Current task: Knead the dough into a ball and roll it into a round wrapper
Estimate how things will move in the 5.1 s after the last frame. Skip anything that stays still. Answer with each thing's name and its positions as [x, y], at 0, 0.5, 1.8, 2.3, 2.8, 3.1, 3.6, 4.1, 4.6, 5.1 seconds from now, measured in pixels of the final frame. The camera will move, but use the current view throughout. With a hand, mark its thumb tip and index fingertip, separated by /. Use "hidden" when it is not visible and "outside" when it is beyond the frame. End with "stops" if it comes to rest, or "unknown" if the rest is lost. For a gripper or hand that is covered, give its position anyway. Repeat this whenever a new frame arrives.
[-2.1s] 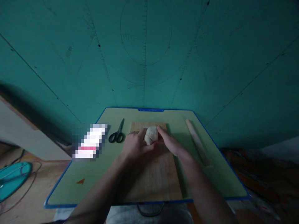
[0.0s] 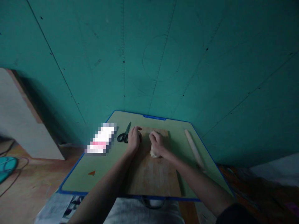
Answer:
lump of pale dough: [155, 152] hidden [160, 151] [159, 150] [157, 149] [156, 148] [156, 143] stops
left hand: [138, 126]/[141, 130] [140, 127]/[142, 131] [141, 125]/[144, 132] [141, 126]/[144, 133] [140, 126]/[143, 133] [141, 128]/[144, 133] [140, 128]/[143, 133] [105, 122]/[112, 117] [96, 129]/[104, 126] [96, 120]/[95, 121]
right hand: [152, 133]/[150, 138] [147, 145]/[148, 148] [154, 150]/[155, 148] [150, 142]/[151, 148] [150, 137]/[149, 138] [150, 135]/[149, 134] [148, 131]/[149, 129] [149, 130]/[149, 129] stops

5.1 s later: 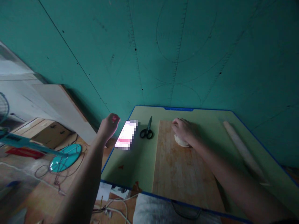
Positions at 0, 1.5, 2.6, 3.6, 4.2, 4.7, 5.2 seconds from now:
left hand: [119, 118]/[119, 120] [117, 123]/[117, 130] [116, 120]/[115, 129] [103, 117]/[113, 125] [119, 128]/[124, 126] [121, 129]/[126, 128] [121, 125]/[123, 125]

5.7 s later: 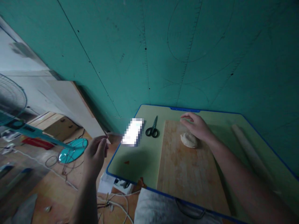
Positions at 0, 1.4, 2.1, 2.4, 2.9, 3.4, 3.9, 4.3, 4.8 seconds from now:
left hand: [107, 139]/[108, 139] [117, 149]/[118, 146] stops
right hand: [180, 120]/[179, 120] [142, 137]/[136, 136] [136, 145]/[133, 143] [136, 146]/[132, 143] stops

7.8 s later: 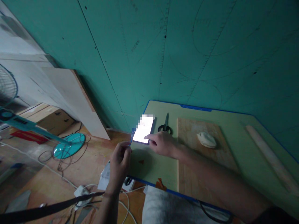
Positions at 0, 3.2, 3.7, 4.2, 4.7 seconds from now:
lump of pale dough: [206, 140] [205, 138] [228, 136] [252, 141] [253, 142]
right hand: [150, 142]/[144, 139] [195, 137]/[193, 132] [221, 124]/[214, 124] [238, 128]/[233, 126] [242, 123]/[237, 134]

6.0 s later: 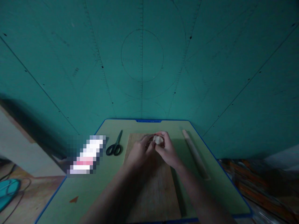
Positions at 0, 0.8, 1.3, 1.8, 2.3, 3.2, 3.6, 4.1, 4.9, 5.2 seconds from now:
left hand: [153, 141]/[155, 136] [153, 141]/[158, 133] [150, 139]/[155, 135] [152, 141]/[155, 136] [148, 135]/[152, 136] [150, 135]/[151, 133] [155, 140]/[148, 145] [156, 141]/[153, 140] [156, 142]/[152, 140] [154, 140]/[155, 142]
right hand: [154, 144]/[157, 134] [154, 141]/[154, 138] [154, 142]/[154, 134] [154, 141]/[151, 139] [155, 141]/[156, 136] [153, 139]/[156, 134] [158, 136]/[159, 134] [159, 135]/[159, 137] stops

